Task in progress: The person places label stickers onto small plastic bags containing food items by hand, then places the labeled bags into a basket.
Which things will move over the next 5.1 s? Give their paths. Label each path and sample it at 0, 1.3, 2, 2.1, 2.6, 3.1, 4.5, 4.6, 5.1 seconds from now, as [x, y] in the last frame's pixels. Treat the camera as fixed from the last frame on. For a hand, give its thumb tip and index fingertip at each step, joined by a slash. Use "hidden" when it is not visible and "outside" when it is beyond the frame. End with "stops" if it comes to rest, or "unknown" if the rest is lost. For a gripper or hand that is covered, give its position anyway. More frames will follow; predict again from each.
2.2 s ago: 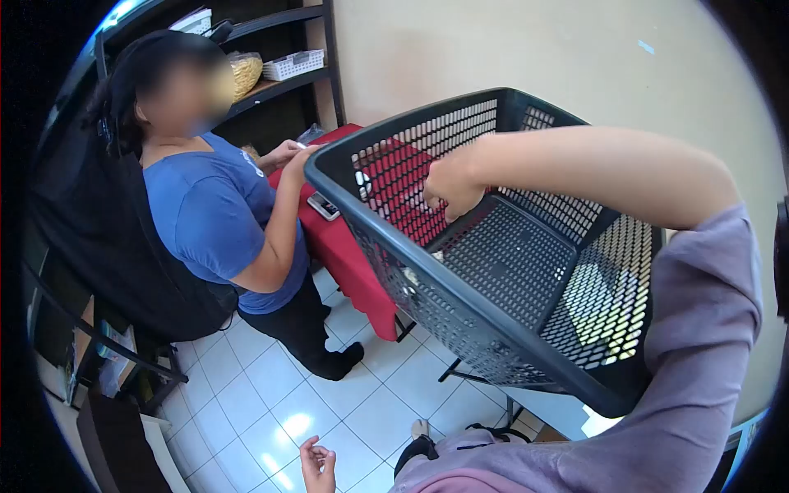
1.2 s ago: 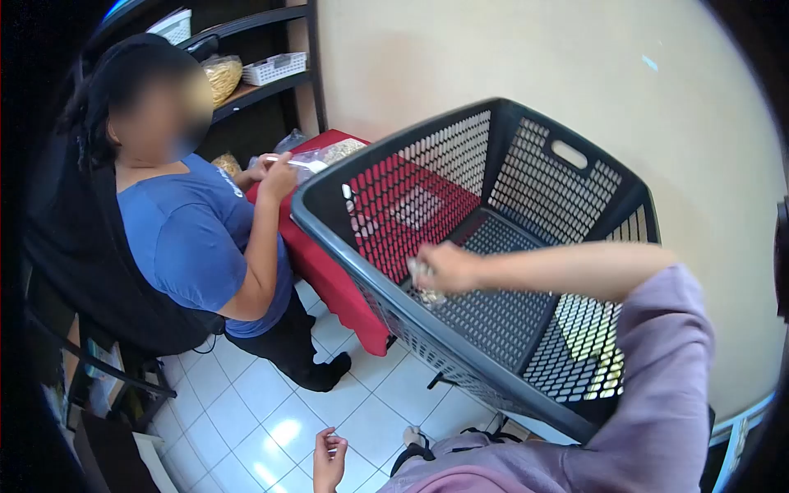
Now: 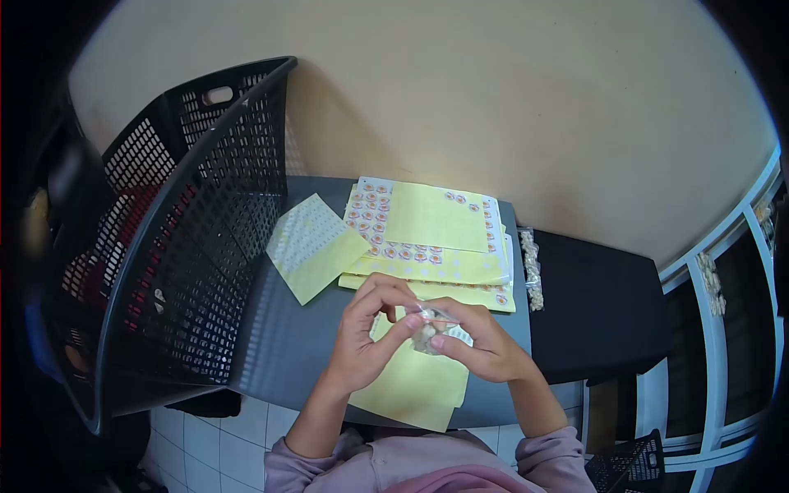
small clear bag of pale snacks: [427, 327] [357, 293] [355, 287] [353, 290] [359, 294] [359, 296] [365, 290] [368, 288] [361, 296]
left hand: [417, 322]/[419, 305] [349, 280]/[345, 276] [369, 296]/[369, 278] [365, 294]/[365, 274] [348, 290]/[345, 285] [347, 291]/[346, 285] [360, 284]/[351, 278] [356, 284]/[347, 277] [337, 291]/[330, 287]
right hand: [431, 342]/[414, 311] [362, 284]/[363, 271] [374, 274]/[379, 271] [373, 277]/[377, 273] [369, 283]/[375, 274] [365, 286]/[370, 280] [370, 286]/[379, 277] [377, 282]/[389, 274] [376, 285]/[386, 279]

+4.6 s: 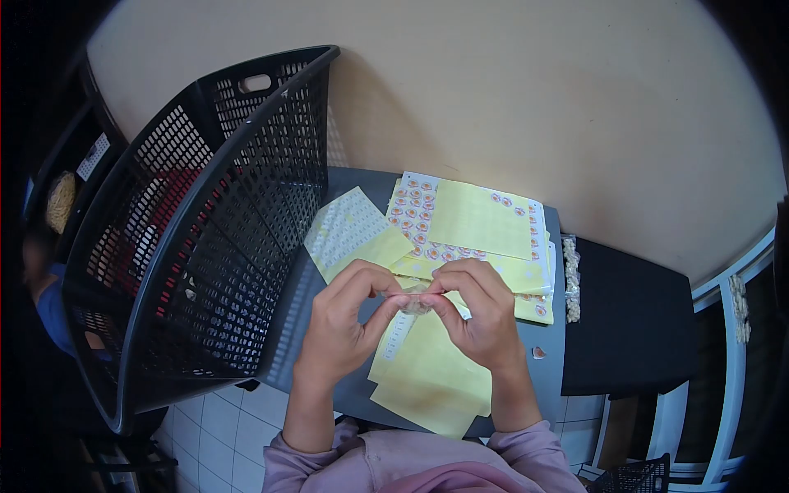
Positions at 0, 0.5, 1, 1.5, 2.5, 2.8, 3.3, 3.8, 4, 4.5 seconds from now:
small clear bag of pale snacks: [414, 302] [406, 308] [402, 307] [394, 336] [411, 345] [409, 342] [405, 346] [383, 329] [414, 320] [430, 336]
small white label sticker: hidden hidden hidden hidden hidden hidden [463, 324] [474, 328] [481, 326] [443, 345]
left hand: [402, 297]/[393, 290] [381, 301]/[373, 296] [387, 291]/[390, 291] [407, 298]/[407, 309] [434, 341]/[418, 327] [432, 335]/[415, 327] [426, 337]/[415, 329] [374, 338]/[373, 302] [418, 334]/[407, 304] [443, 347]/[437, 323]
right hand: [424, 296]/[438, 289] [423, 299]/[434, 293] [462, 300]/[466, 286] [473, 336]/[471, 320] [458, 340]/[463, 329] [458, 339]/[462, 330] [462, 335]/[464, 329] [474, 330]/[478, 324] [478, 327]/[487, 323] [449, 349]/[470, 362]

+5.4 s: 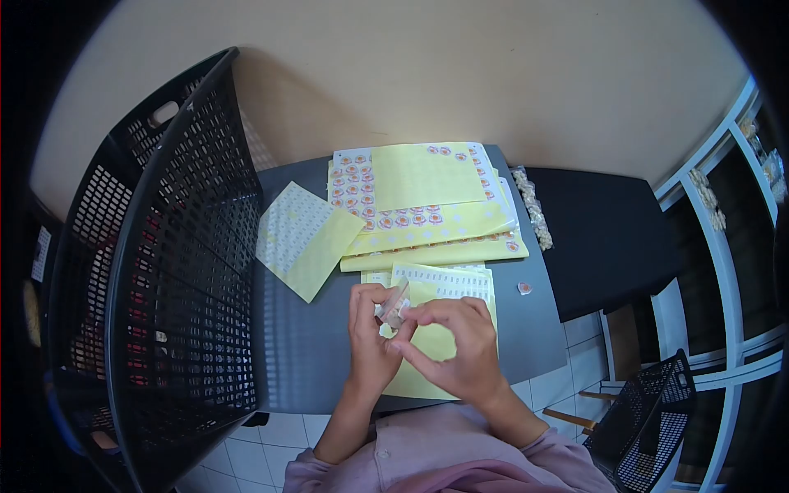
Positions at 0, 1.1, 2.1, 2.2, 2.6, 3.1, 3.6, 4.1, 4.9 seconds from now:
small clear bag of pale snacks: [394, 308] [491, 303] [552, 253] [552, 253] [542, 239] [555, 249] [548, 255] stops
small white label sticker: [403, 317] [499, 305] hidden hidden hidden hidden hidden hidden hidden
left hand: [414, 315]/[397, 293] [508, 318]/[501, 290] [450, 312]/[426, 281] [429, 312]/[406, 284] [407, 316]/[380, 291] [395, 322]/[373, 301] [383, 331]/[360, 312] [349, 360]/[319, 339] [216, 475]/[203, 463]
right hand: [403, 342]/[414, 317] [496, 335]/[499, 312] [550, 261]/[560, 250] [548, 259]/[562, 245] [539, 238]/[542, 229] [543, 251]/[567, 226] [541, 258]/[555, 242] [555, 253]/[573, 239] [63, 304]/[62, 297]

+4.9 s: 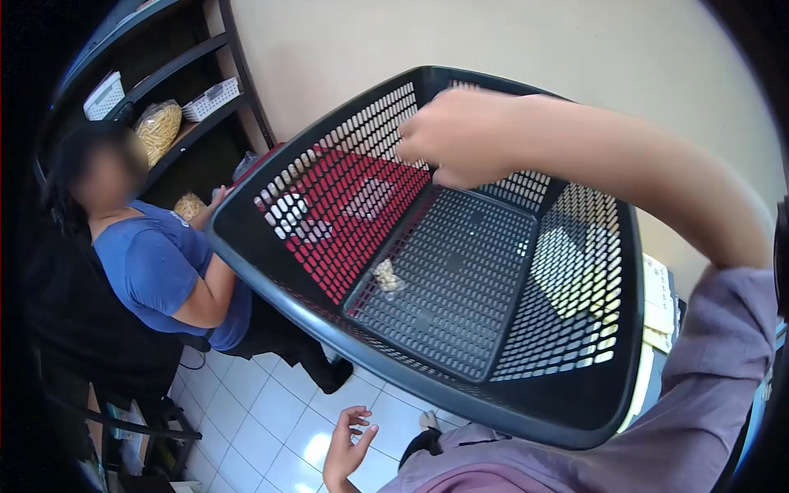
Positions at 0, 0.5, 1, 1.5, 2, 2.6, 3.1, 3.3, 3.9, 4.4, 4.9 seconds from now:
small clear bag of pale snacks: [676, 363] [676, 363] [676, 363] [676, 363] [676, 363] [678, 366] [692, 320] [686, 306] stops
small clear bag of pale snacks: [388, 277] [378, 277] [383, 256] [767, 254] [659, 380] [656, 348] [645, 333] [639, 331] [642, 330] [653, 341] [655, 356]
left hand: [377, 429]/[364, 411] [352, 423]/[339, 413] [369, 423]/[359, 405] [507, 440]/[506, 436] [662, 399]/[674, 366] [662, 356]/[663, 344] [652, 339]/[648, 318] [645, 339]/[645, 317] [648, 339]/[647, 320] [659, 350]/[658, 333] [661, 344]/[660, 342]
right hand: [449, 164]/[431, 154] [387, 282]/[375, 282] [395, 269]/[389, 262] [738, 200]/[725, 154] [669, 385]/[673, 371] [673, 367]/[685, 363] [688, 324]/[693, 326] [682, 308]/[686, 311] [698, 304]/[698, 304] [664, 339]/[661, 337] [662, 345]/[660, 343]

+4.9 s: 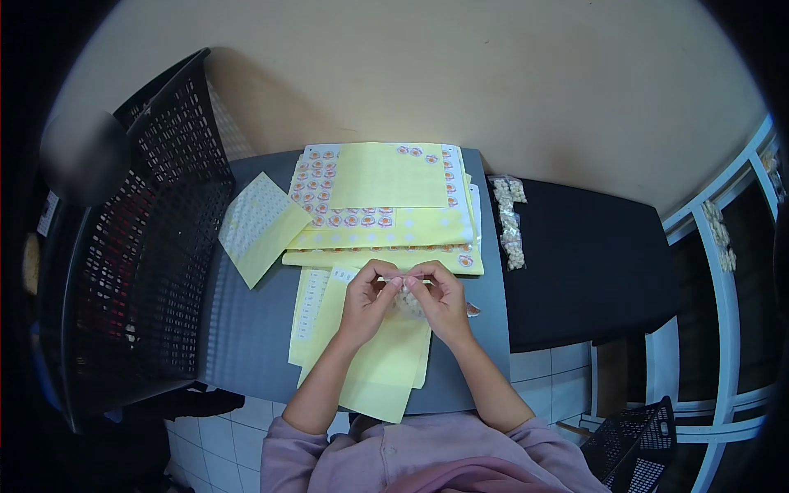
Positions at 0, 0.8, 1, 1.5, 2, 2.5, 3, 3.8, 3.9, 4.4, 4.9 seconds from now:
small clear bag of pale snacks: [407, 298] [405, 298] [405, 299] [406, 297] [404, 288] [405, 288] [324, 285] [308, 329] [306, 325] [294, 314] [281, 303]
left hand: [400, 280]/[399, 278] [398, 283]/[398, 277] [398, 284]/[398, 278] [399, 283]/[397, 281] [392, 279]/[387, 278] [388, 278]/[385, 278] [300, 251]/[313, 263] [331, 299]/[330, 302] [327, 290]/[341, 294] [343, 299]/[363, 296] [274, 288]/[284, 275]
right hand: [408, 280]/[408, 277] [406, 283]/[406, 275] [406, 283]/[406, 276] [405, 282]/[407, 277] [415, 279]/[417, 272] [419, 277]/[419, 271] [376, 312]/[381, 277] [373, 316]/[375, 283] [373, 316]/[376, 282] [375, 312]/[379, 300] [390, 295]/[392, 289]

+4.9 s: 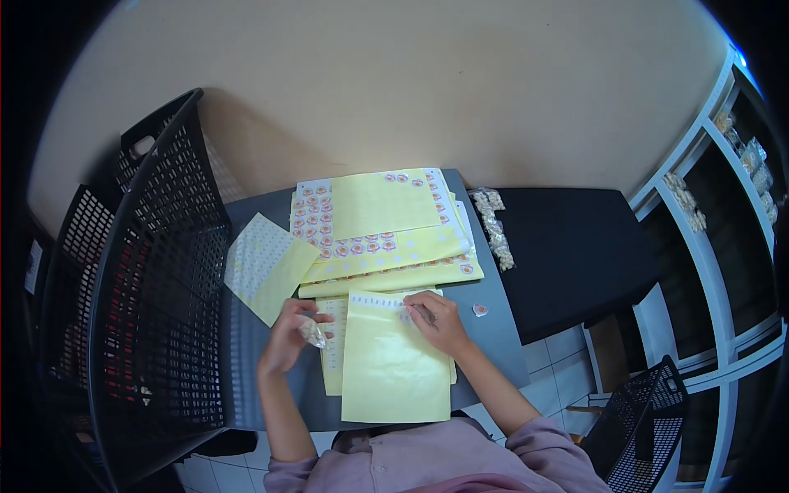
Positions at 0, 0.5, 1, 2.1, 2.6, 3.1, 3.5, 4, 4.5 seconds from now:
small clear bag of pale snacks: [313, 333] [340, 319] [368, 329] [373, 328] [417, 322] [529, 223] [503, 213] stops
small white label sticker: [408, 306] [417, 295] [380, 326] [372, 327] [411, 320] hidden hidden hidden hidden
left hand: [305, 320]/[310, 307] [355, 319]/[340, 301] [383, 331]/[363, 311] [390, 334]/[378, 301] [431, 330]/[416, 297] [413, 347]/[382, 304] [341, 390]/[314, 373] [356, 391]/[336, 373] [316, 422]/[307, 425]
right hand: [410, 309]/[410, 304] [419, 303]/[427, 302] [385, 335]/[403, 361] [379, 348]/[384, 322] [434, 337]/[437, 301] [535, 233]/[536, 225] [508, 219]/[511, 213] [514, 219]/[518, 212] [441, 91]/[442, 70]

